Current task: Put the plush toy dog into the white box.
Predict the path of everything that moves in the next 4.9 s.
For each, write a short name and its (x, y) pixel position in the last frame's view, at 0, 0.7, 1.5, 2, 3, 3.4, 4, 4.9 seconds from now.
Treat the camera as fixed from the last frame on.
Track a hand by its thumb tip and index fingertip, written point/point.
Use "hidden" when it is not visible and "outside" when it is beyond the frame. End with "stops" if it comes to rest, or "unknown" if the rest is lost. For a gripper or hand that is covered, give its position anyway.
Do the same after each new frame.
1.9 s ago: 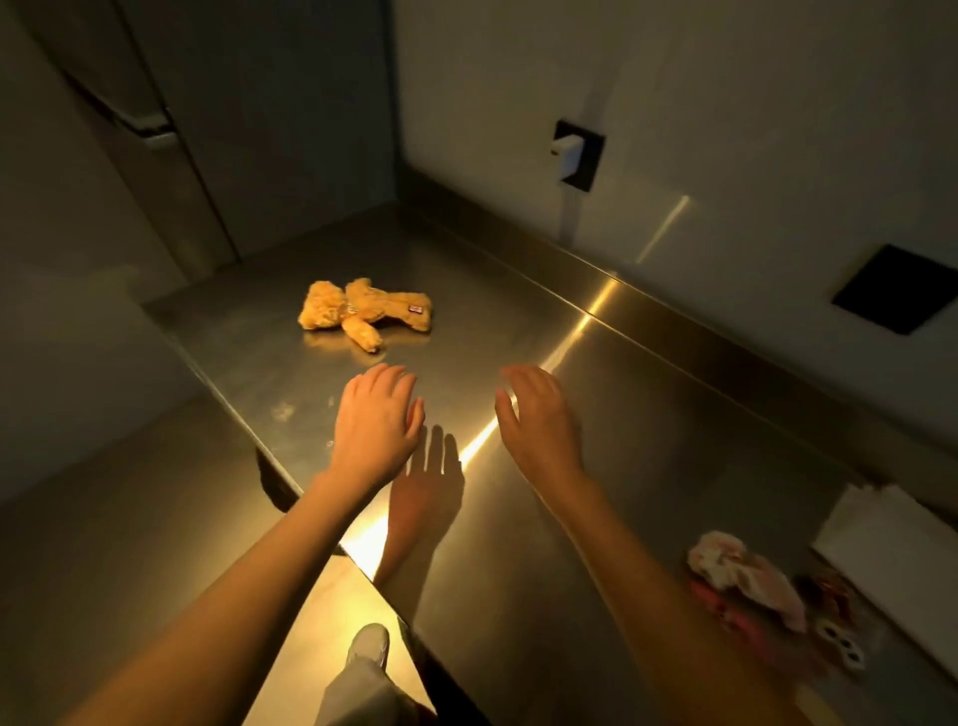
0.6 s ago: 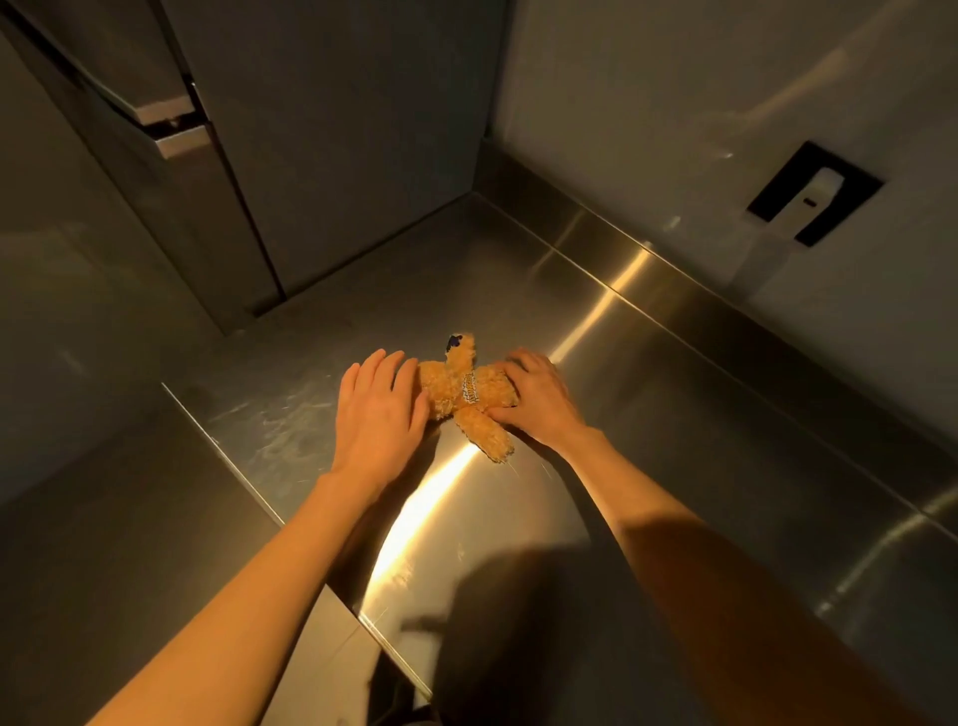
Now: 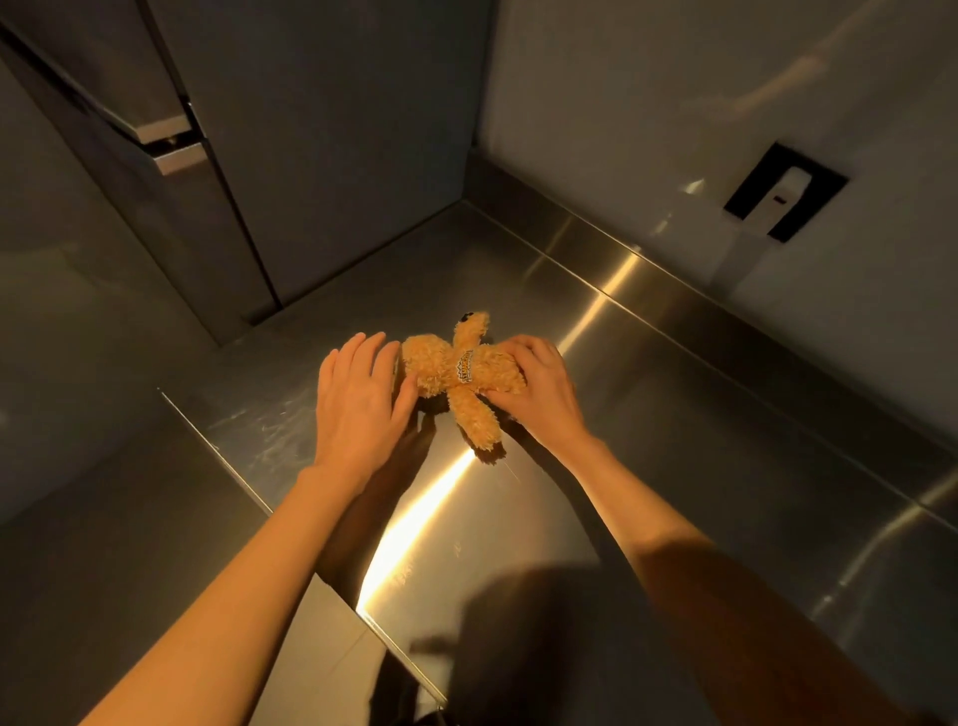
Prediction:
tan plush toy dog: (472, 370) (761, 511) outside outside outside outside outside outside
left hand: (410, 373)/(391, 350) (619, 535)/(597, 491) outside outside outside outside outside outside
right hand: (482, 389)/(500, 346) (757, 553)/(811, 516) outside outside outside outside outside outside

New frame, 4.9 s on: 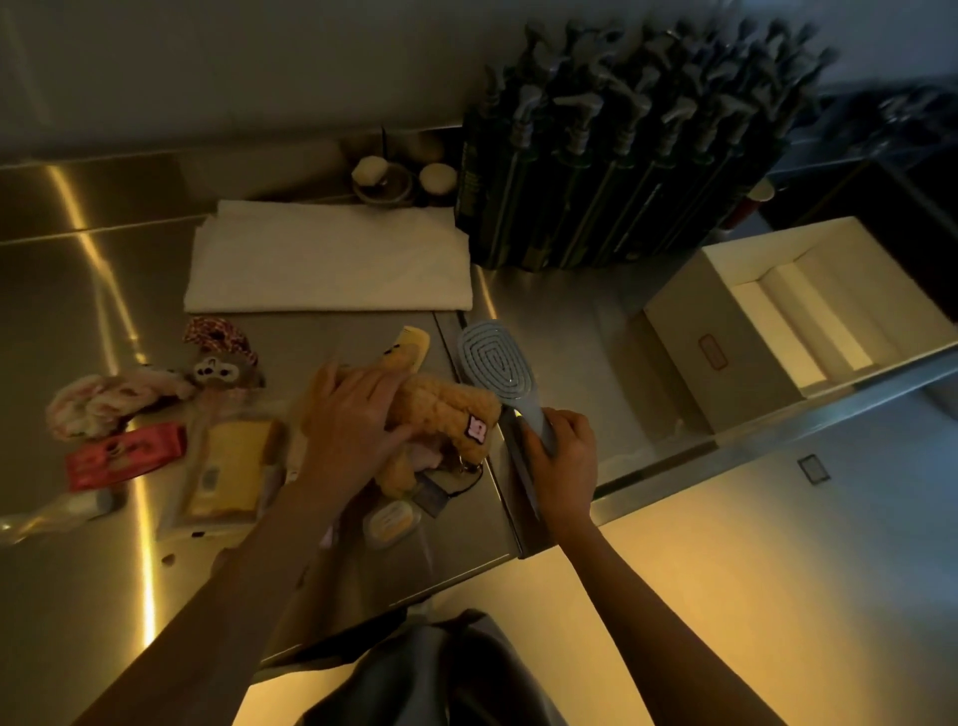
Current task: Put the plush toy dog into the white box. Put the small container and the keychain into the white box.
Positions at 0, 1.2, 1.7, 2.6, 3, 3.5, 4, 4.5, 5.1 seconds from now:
tan plush toy dog: (418, 410) (818, 381) (912, 325) (785, 312) (780, 349) stops
light blue hairbrush: (507, 380) outside outside (860, 244) (790, 275) (757, 311) stops
left hand: (419, 419)/(398, 371) (903, 428)/(897, 357) outside (900, 316)/(830, 284) (864, 299)/(805, 286) (855, 298)/(797, 286) (888, 346)/(833, 331) (765, 496)/(718, 484) (508, 609)/(465, 603)
right hand: (525, 428)/(544, 411) outside outside (945, 272)/(937, 252) (871, 289)/(859, 271) (866, 284)/(848, 248) (949, 291)/(906, 256) (811, 439)/(795, 395) (571, 504)/(546, 472)

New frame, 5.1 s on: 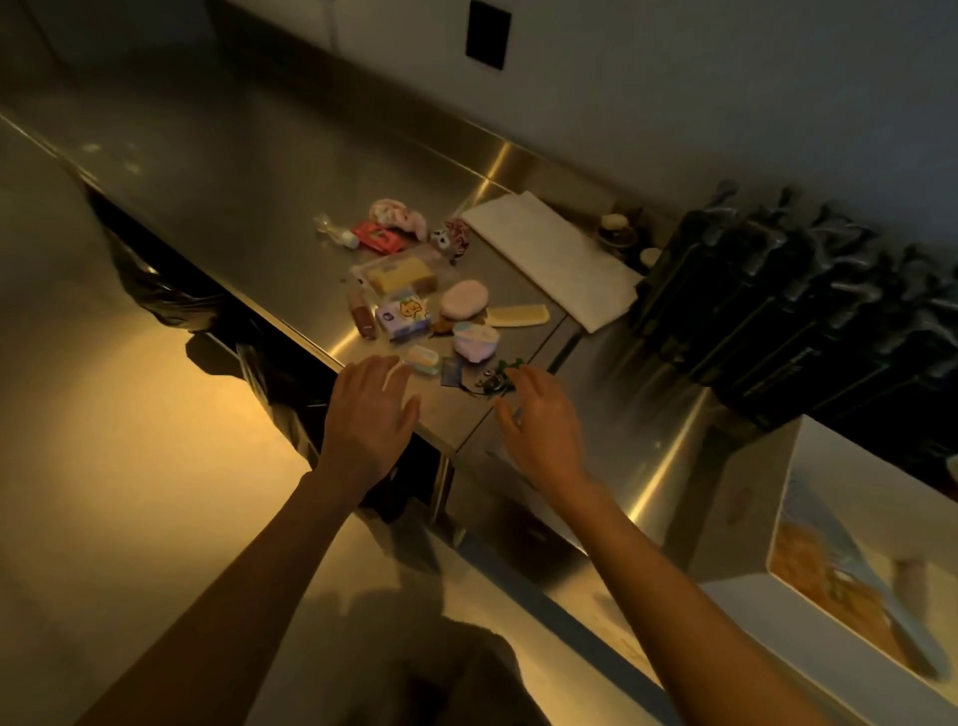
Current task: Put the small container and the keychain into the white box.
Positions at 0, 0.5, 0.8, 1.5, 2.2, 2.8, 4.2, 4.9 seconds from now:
small clear oval container: (422, 359) (422, 359) (422, 359) (426, 355) (531, 300) (855, 385) hidden (851, 555)
dark keychain with strap: (485, 377) (485, 377) (485, 377) (490, 385) (590, 379) outside (920, 640) (920, 640)
left hand: (414, 397)/(402, 372) (439, 360)/(431, 335) (433, 373)/(426, 342) (430, 363)/(425, 347) (533, 310)/(530, 287) (881, 411)/(876, 365) (931, 492)/(944, 440) (612, 355)/(599, 329)
right hand: (500, 399)/(508, 375) (507, 364)/(520, 339) (489, 373)/(506, 349) (509, 375)/(516, 366) (602, 364)/(618, 355) outside outside (705, 383)/(728, 354)

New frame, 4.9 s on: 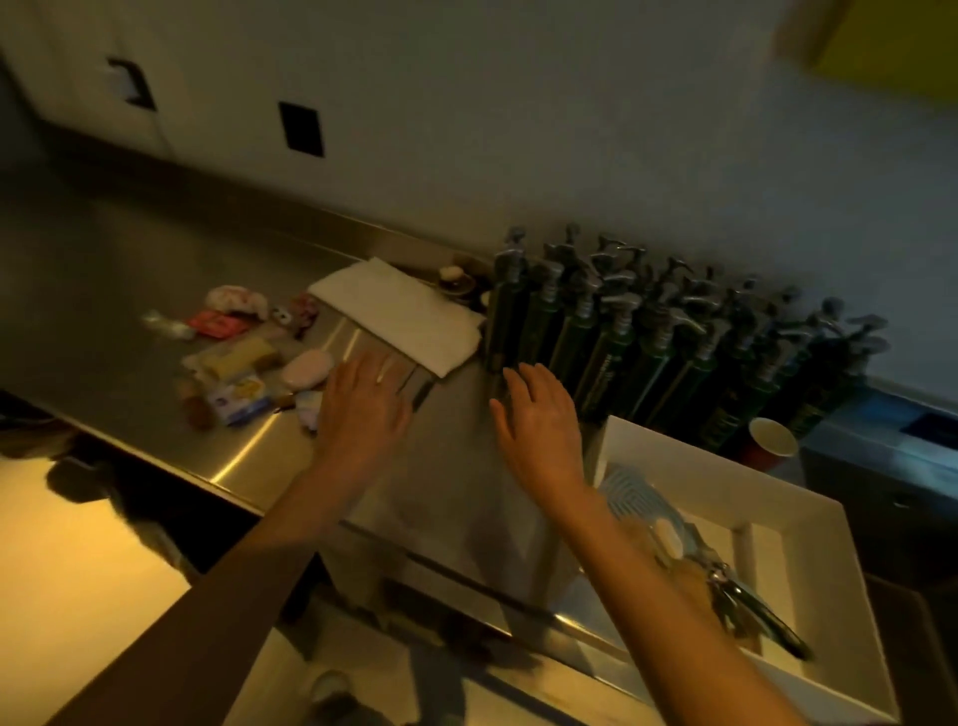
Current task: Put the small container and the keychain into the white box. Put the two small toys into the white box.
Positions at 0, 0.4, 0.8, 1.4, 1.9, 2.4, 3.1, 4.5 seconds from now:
small cartoon-printed packet: (239, 398) (239, 398) (244, 397) (252, 394) (250, 394) (251, 405) (278, 355) (691, 508)
pastel pink and blue toy: (310, 409) (310, 409) (310, 409) (314, 409) (316, 412) (316, 421) (347, 381) (834, 578)
left hand: (402, 398)/(396, 376) (307, 401)/(305, 385) (267, 392)/(271, 377) (258, 402)/(247, 374) (258, 404)/(239, 375) (253, 423)/(233, 394) (277, 363)/(271, 340) (690, 541)/(691, 477)
right hand: (498, 407)/(515, 376) (389, 407)/(399, 391) (321, 384)/(340, 380) (290, 415)/(333, 388) (292, 419)/(336, 391) (292, 430)/(336, 398) (323, 388)/(363, 363) (798, 584)/(882, 558)

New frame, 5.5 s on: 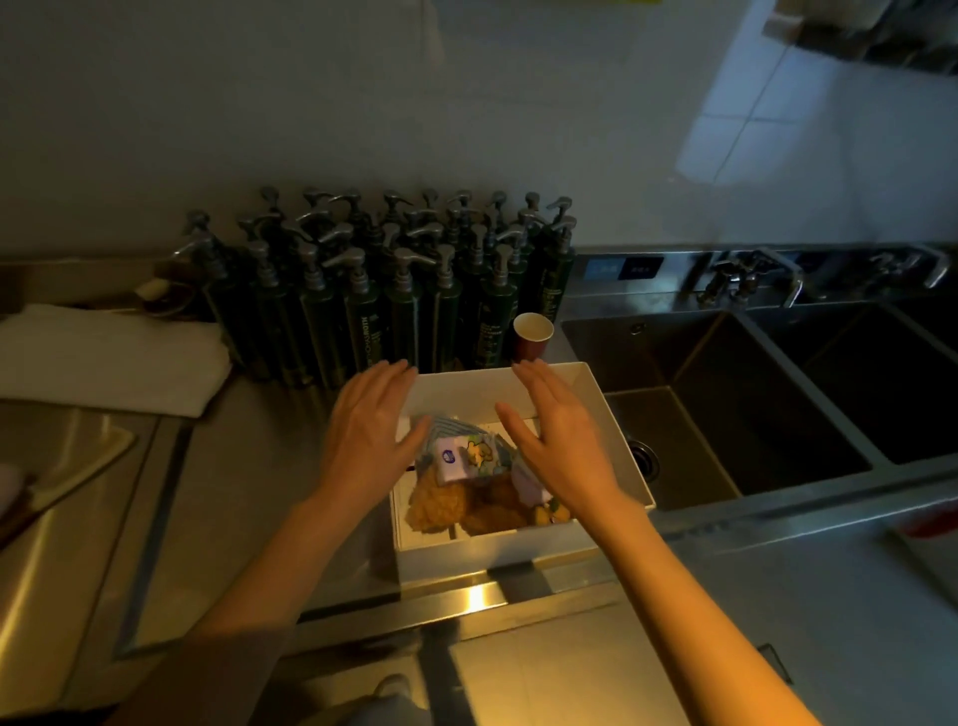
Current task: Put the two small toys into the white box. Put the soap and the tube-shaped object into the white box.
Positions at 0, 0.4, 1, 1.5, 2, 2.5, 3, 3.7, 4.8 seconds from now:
pink oval soap: (6, 488) (6, 488) (6, 488) (6, 488) outside (1, 507) outside (125, 440) (569, 432)
pink-brown cosmetic tube: outside outside outside outside outside outside outside outside (461, 456)
left hand: (427, 416)/(410, 370) (233, 445)/(215, 412) outside outside outside outside outside outside (487, 490)/(460, 415)
right hand: (498, 402)/(513, 361) (349, 427)/(354, 387) (74, 591)/(78, 548) outside outside outside outside (44, 491)/(124, 385) (543, 468)/(586, 389)

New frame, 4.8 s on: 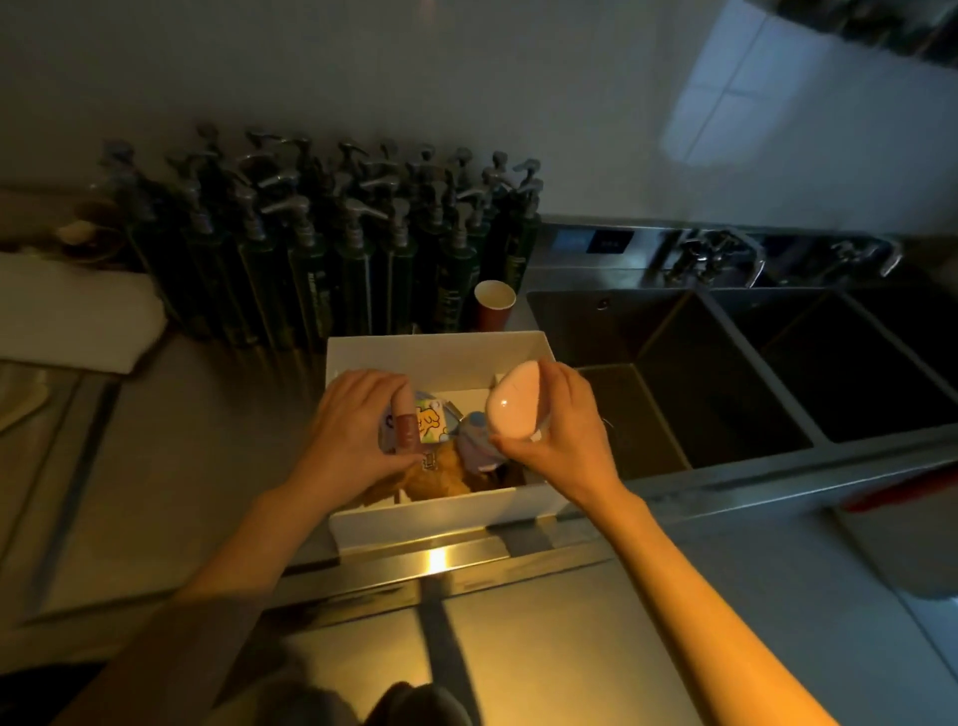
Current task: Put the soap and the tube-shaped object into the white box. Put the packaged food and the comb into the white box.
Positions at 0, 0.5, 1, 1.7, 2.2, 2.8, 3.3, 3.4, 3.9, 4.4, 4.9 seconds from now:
pink oval soap: (518, 400) (470, 414) (463, 420) (463, 420) (463, 420) hidden hidden hidden hidden hidden hidden
pink-brown cosmetic tube: (406, 421) (401, 435) (359, 502) (359, 502) (359, 502) hidden hidden hidden hidden hidden hidden
cream comb with brown handle: (18, 404) (18, 404) (18, 404) (18, 404) (18, 404) (18, 404) (18, 404) (18, 404) (18, 404) outside outside
left hand: (429, 456)/(406, 379) (422, 457)/(399, 381) (387, 414)/(365, 363) (159, 384)/(135, 352) outside outside outside outside outside outside outside
right hand: (488, 434)/(537, 356) (458, 452)/(479, 369) (443, 418)/(466, 351) (249, 371)/(257, 335) outside outside outside outside outside outside outside

